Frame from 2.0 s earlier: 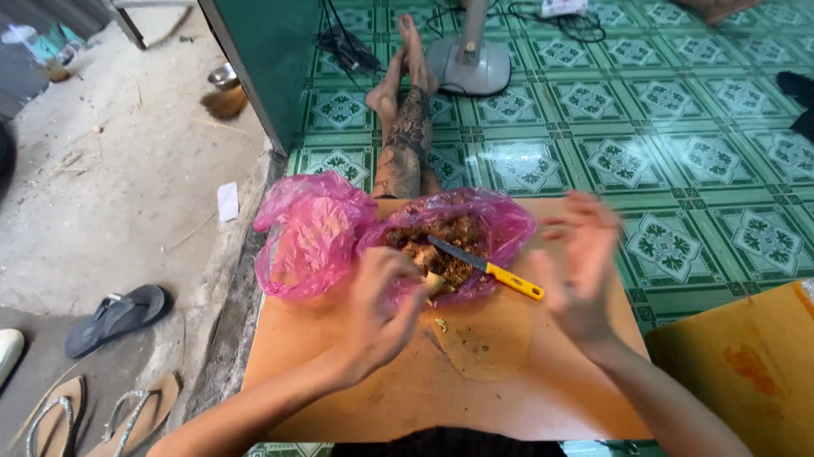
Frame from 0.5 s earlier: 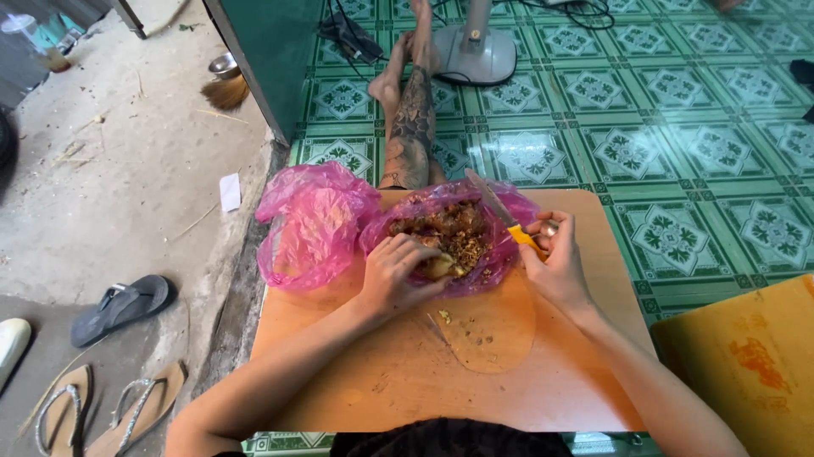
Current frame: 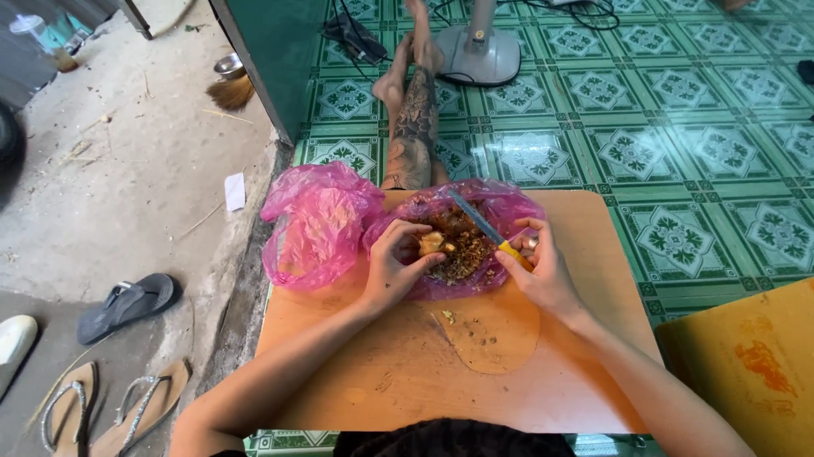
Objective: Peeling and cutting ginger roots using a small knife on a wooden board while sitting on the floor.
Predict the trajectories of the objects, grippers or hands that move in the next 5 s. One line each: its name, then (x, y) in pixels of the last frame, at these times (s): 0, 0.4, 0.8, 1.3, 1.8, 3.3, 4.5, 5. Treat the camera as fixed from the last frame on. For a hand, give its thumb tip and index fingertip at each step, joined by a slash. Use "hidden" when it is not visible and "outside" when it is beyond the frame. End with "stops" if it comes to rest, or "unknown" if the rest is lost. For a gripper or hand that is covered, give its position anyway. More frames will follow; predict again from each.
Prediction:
small knife with yellow handle: (496, 237) (496, 241) (493, 247) (490, 248) (490, 252) (487, 252) (476, 264) (477, 263)
partly peeled ginger piece: (432, 244) (434, 242) (437, 247) (437, 246) (439, 252) (437, 251) (444, 259) (445, 256)
left hand: (447, 252)/(432, 226) (446, 251)/(435, 223) (451, 260)/(441, 225) (450, 258)/(440, 225) (451, 266)/(443, 232) (447, 261)/(440, 237) (447, 266)/(443, 246) (451, 274)/(446, 241)
right hand: (502, 257)/(520, 224) (503, 254)/(511, 223) (501, 254)/(498, 232) (500, 257)/(495, 236) (495, 259)/(486, 240) (493, 259)/(484, 240) (489, 272)/(467, 251) (490, 276)/(466, 251)

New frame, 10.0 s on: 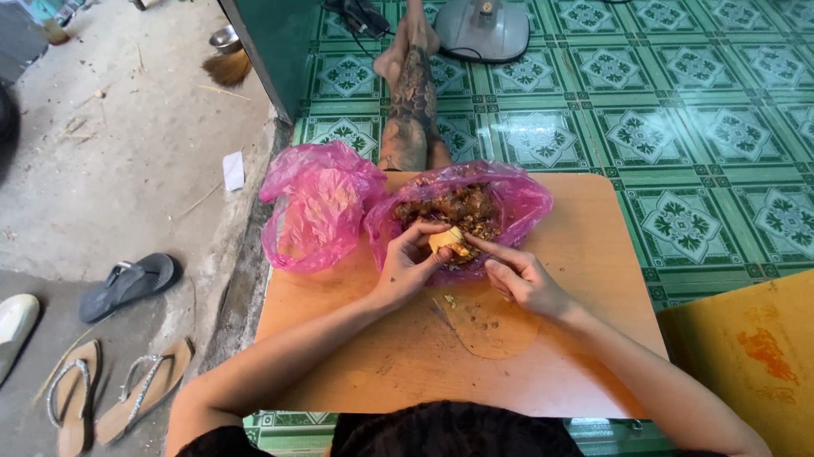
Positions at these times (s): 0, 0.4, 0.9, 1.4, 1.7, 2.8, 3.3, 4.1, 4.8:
small knife with yellow handle: (483, 249) (496, 240) (483, 251) (489, 245) (484, 250) (483, 250) (484, 250) (501, 234) (503, 237)
left hand: (454, 248)/(448, 225) (456, 250)/(451, 224) (456, 251)/(450, 229) (454, 247)/(450, 221) (455, 250)/(451, 229) (457, 248)/(452, 224) (459, 247)/(456, 223) (450, 241)/(450, 222) (439, 233)/(449, 223)
right hand: (492, 261)/(469, 236) (501, 251)/(482, 224) (490, 263)/(467, 238) (494, 260)/(475, 231) (492, 262)/(469, 235) (491, 261)/(470, 237) (490, 262)/(471, 237) (498, 253)/(497, 204) (490, 265)/(513, 202)

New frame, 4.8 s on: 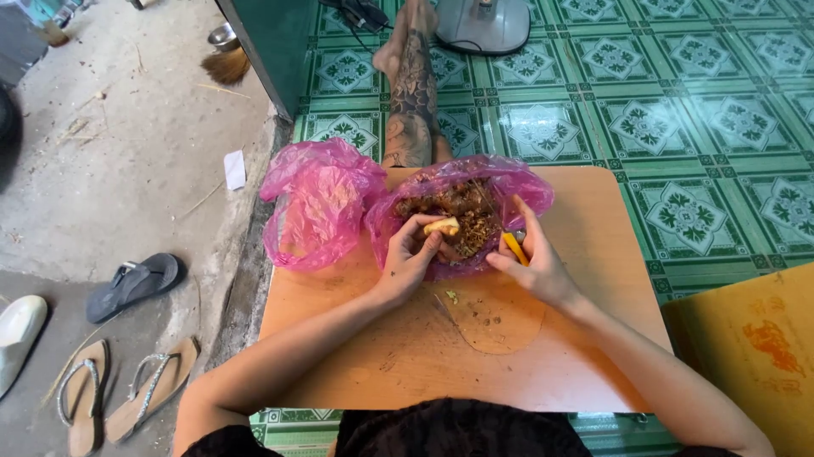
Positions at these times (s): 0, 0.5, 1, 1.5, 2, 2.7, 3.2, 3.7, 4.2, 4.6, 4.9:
small knife with yellow handle: (504, 232) (496, 237) (501, 234) (494, 238) (488, 241) (485, 246) (487, 244) (483, 253) (483, 250) (484, 254) (498, 237)
partly peeled ginger piece: (441, 228) (434, 227) (444, 225) (449, 232) (457, 236) (449, 233) (449, 235) (451, 236) stops
left hand: (440, 229)/(449, 218) (433, 219)/(440, 212) (448, 230)/(450, 211) (455, 243)/(449, 221) (452, 243)/(449, 223) (460, 257)/(437, 201) (460, 256)/(417, 219) (463, 258)/(415, 231) stops
right hand: (490, 261)/(514, 197) (497, 257)/(505, 202) (504, 246)/(501, 202) (496, 250)/(482, 211) (496, 251)/(479, 215) (492, 259)/(477, 218) (496, 253)/(478, 219) (491, 259)/(477, 219) (490, 255)/(477, 216) (487, 258)/(477, 213) (503, 245)/(485, 217)

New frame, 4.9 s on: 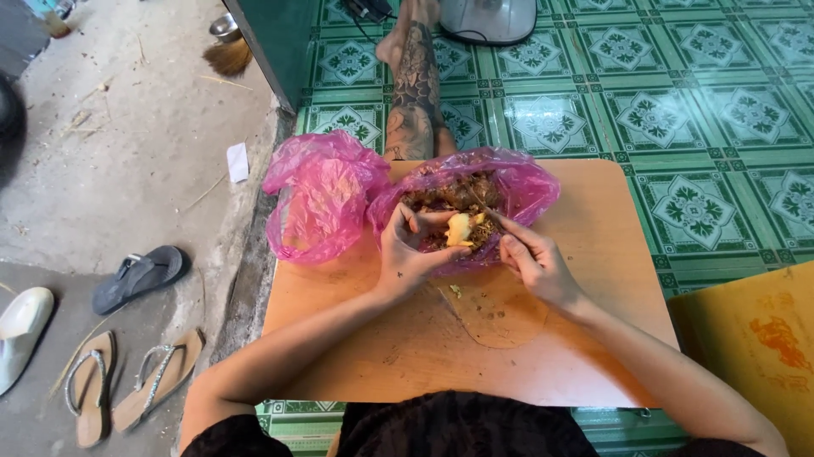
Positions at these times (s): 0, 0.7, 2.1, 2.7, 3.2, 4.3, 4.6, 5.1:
small knife with yellow handle: (502, 231) (483, 241) (506, 229) stops
partly peeled ginger piece: (460, 230) (459, 233) (447, 221) stops
left hand: (470, 248)/(419, 228) (470, 247)/(418, 230) (461, 234)/(421, 214) stops
right hand: (508, 239)/(489, 211) (491, 252)/(473, 226) (515, 256)/(509, 193) (490, 248)/(512, 189) (500, 251)/(515, 192) (488, 258)/(520, 189) stops

